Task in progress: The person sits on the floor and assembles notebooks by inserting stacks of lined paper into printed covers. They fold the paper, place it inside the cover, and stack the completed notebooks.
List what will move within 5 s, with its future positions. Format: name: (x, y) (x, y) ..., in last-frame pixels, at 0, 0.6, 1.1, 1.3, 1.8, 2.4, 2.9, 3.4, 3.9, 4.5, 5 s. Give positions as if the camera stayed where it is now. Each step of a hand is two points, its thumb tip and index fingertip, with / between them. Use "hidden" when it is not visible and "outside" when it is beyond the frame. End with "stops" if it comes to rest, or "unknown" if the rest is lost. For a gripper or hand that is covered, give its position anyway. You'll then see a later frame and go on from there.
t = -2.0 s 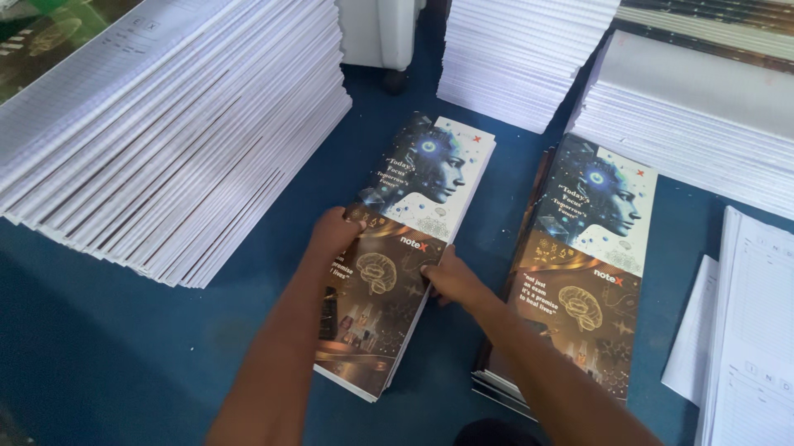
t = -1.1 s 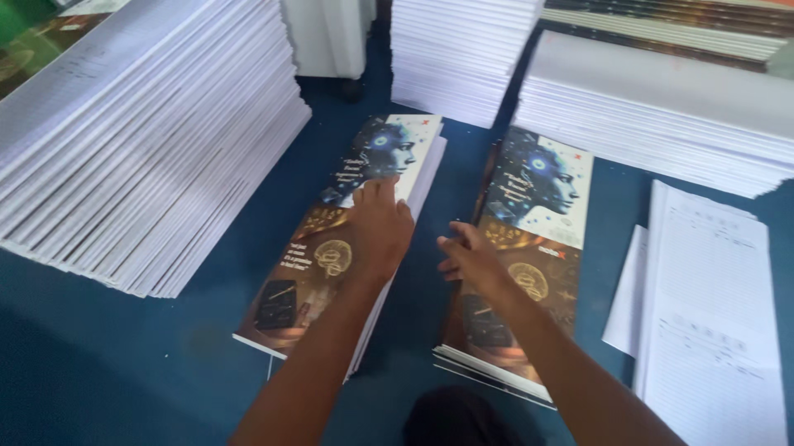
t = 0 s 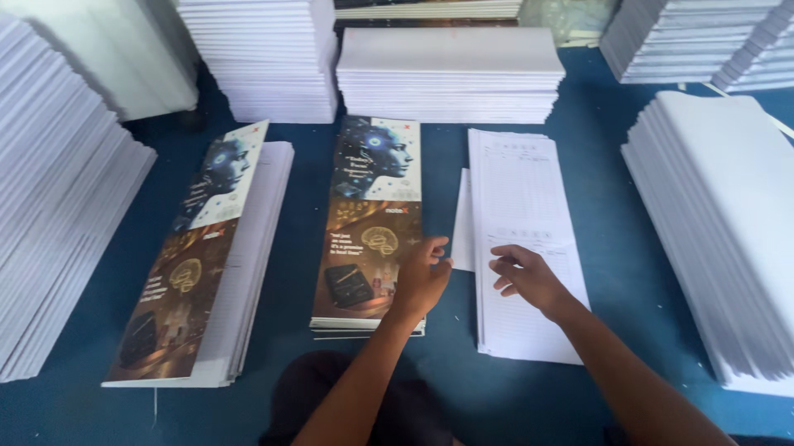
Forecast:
left hand: (449, 260)/(445, 238) (483, 320)/(485, 298) (483, 341)/(490, 316) (484, 341)/(490, 316) (486, 340)/(490, 315) (495, 326)/(493, 305) (540, 295)/(527, 285) (534, 288)/(532, 292) (499, 264)/(497, 265) (435, 250)/(431, 256) (419, 270)/(409, 281)
right hand: (493, 263)/(493, 254) (569, 306)/(594, 292) (564, 326)/(588, 305) (570, 327)/(588, 304) (575, 321)/(580, 312) (566, 300)/(574, 311) (540, 299)/(556, 315) (536, 304)/(554, 320) (558, 290)/(561, 310) (591, 284)/(591, 304) (613, 297)/(612, 316)

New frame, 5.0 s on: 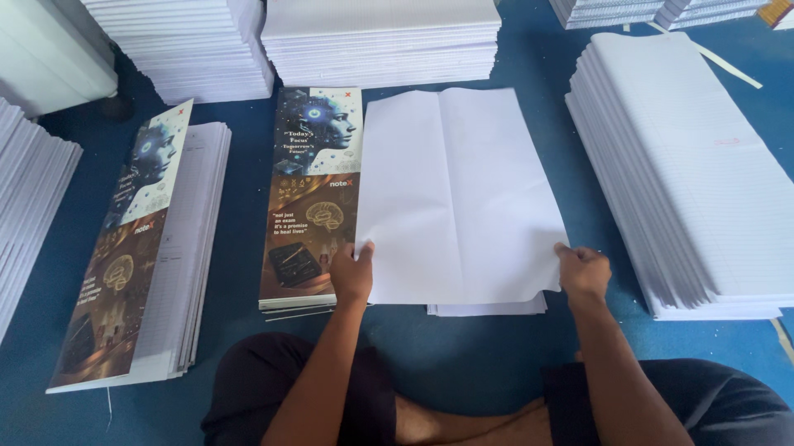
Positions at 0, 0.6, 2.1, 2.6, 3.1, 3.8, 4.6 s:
folded white index sheet: (454, 196) (459, 203) (463, 210) stops
folded bundle of lined paper: (700, 150) (700, 150) (700, 150) (692, 163) (687, 163) (681, 168) (642, 175)
left hand: (371, 240)/(363, 252) (383, 262)/(370, 253) (452, 244)/(447, 230) (510, 244)/(507, 231) (586, 248)/(581, 249) (631, 249)/(632, 248) (556, 241)/(556, 237)
right hand: (559, 246)/(559, 265) (558, 263)/(568, 272) (656, 229)/(679, 214) (659, 237)/(684, 218) (628, 222)/(653, 215) (618, 210)/(631, 209) (659, 199)/(682, 222)

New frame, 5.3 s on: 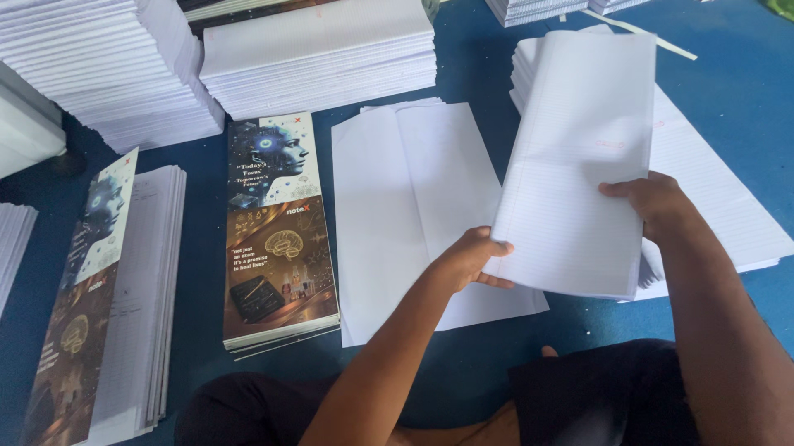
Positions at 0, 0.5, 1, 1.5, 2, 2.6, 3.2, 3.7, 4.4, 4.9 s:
folded white index sheet: (423, 216) (423, 216) (423, 216) (423, 216) (423, 216) (409, 220) (410, 221) (403, 221) (412, 216) (431, 200)
folded bundle of lined paper: (579, 161) (577, 165) (578, 164) (579, 164) (570, 153) (501, 187) (497, 193) (492, 194) (469, 205) (485, 202)
left hand: (513, 245)/(512, 240) (509, 233)/(502, 235) (513, 225)/(499, 230) (512, 231)/(496, 240) (443, 228)/(439, 237) (388, 271)/(354, 257) (359, 267)/(338, 255) (340, 233)/(346, 234) (402, 211)/(402, 198) (451, 215)/(454, 209)
right hand: (601, 184)/(614, 185) (598, 189)/(609, 190) (602, 179)/(616, 187) (604, 180)/(614, 180) (591, 188)/(599, 167) (526, 207)/(531, 186) (523, 213)/(529, 191) (517, 212)/(522, 189) (490, 218)/(493, 200) (486, 221)/(490, 202)

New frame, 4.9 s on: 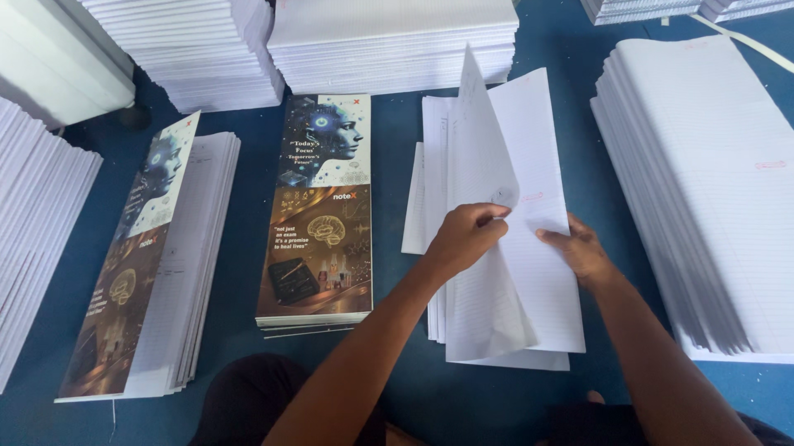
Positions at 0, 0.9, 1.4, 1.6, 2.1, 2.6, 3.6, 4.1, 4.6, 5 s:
folded white index sheet: (486, 204) (501, 219) (499, 215) (499, 211) (500, 208) (498, 206) (495, 206) (487, 216) (486, 239) (485, 229)
left hand: (505, 224)/(507, 217) (439, 220)/(444, 221) (436, 213)/(446, 213) (436, 210)/(446, 211) (436, 207)/(446, 207) (434, 202)/(445, 207) (448, 202)/(452, 208) (451, 217)/(452, 217) (452, 233)/(451, 233) (448, 222)/(447, 229)
right hand: (538, 234)/(544, 214) (539, 230)/(541, 212) (537, 226)/(538, 211) (538, 219)/(532, 210) (540, 219)/(534, 211) (534, 222)/(531, 210) (525, 226)/(528, 214) (528, 225)/(523, 215) (518, 255)/(520, 239) (541, 219)/(524, 229)

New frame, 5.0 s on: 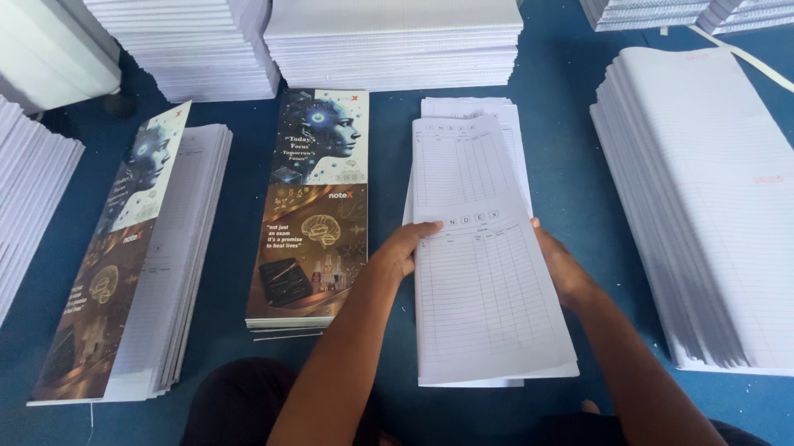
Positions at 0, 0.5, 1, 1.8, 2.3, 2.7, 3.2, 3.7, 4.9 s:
left hand: (440, 224)/(438, 231) (442, 228)/(440, 232) (443, 233)/(442, 236) (448, 273)/(450, 274) (451, 274)/(449, 273) (451, 276)/(453, 276) (450, 274)/(450, 275) (386, 242)/(356, 224) (379, 266)/(363, 238)
right hand: (534, 224)/(516, 233) (516, 238)/(512, 251) (498, 265)/(505, 259) (508, 256)/(515, 249) (506, 266)/(512, 258) (510, 259)/(514, 251) (514, 255)/(519, 239) stops

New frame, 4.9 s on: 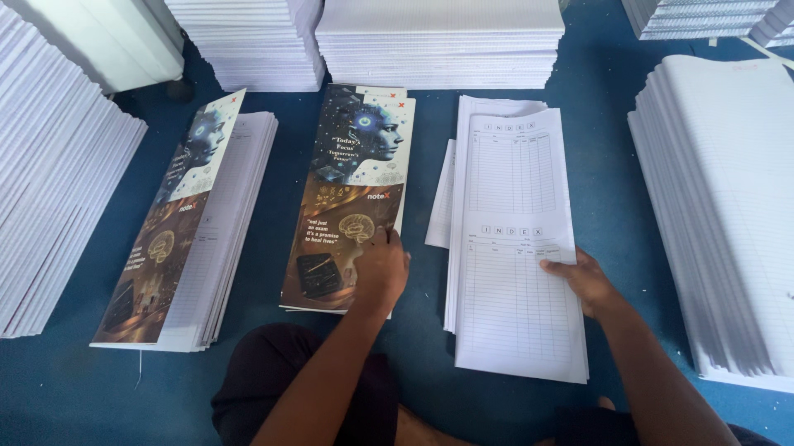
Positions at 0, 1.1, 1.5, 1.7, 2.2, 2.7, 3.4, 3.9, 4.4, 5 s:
folded white index sheet: (517, 237) (545, 214) (577, 205) (579, 206) (558, 214) (559, 223) hidden hidden hidden hidden
printed noteX cover: (354, 191) (393, 182) (435, 185) (445, 192) (465, 206) (485, 217) (521, 229) (543, 220) (564, 216) (566, 215)
left hand: (404, 259)/(391, 232) (433, 250)/(412, 205) (481, 265)/(461, 223) (485, 260)/(475, 226) (518, 277)/(501, 238) (534, 296)/(528, 257) (505, 252)/(480, 225) (476, 228)/(484, 221) (492, 224)/(502, 218) (493, 222)/(504, 217)
right hand: (540, 264)/(547, 248) (572, 241)/(578, 223) (603, 235)/(616, 218) (605, 235)/(616, 219) (573, 239)/(583, 220) (548, 249)/(552, 232) (563, 255)/(559, 228) (587, 259)/(590, 228) (603, 260)/(603, 233) (610, 273)/(605, 240)

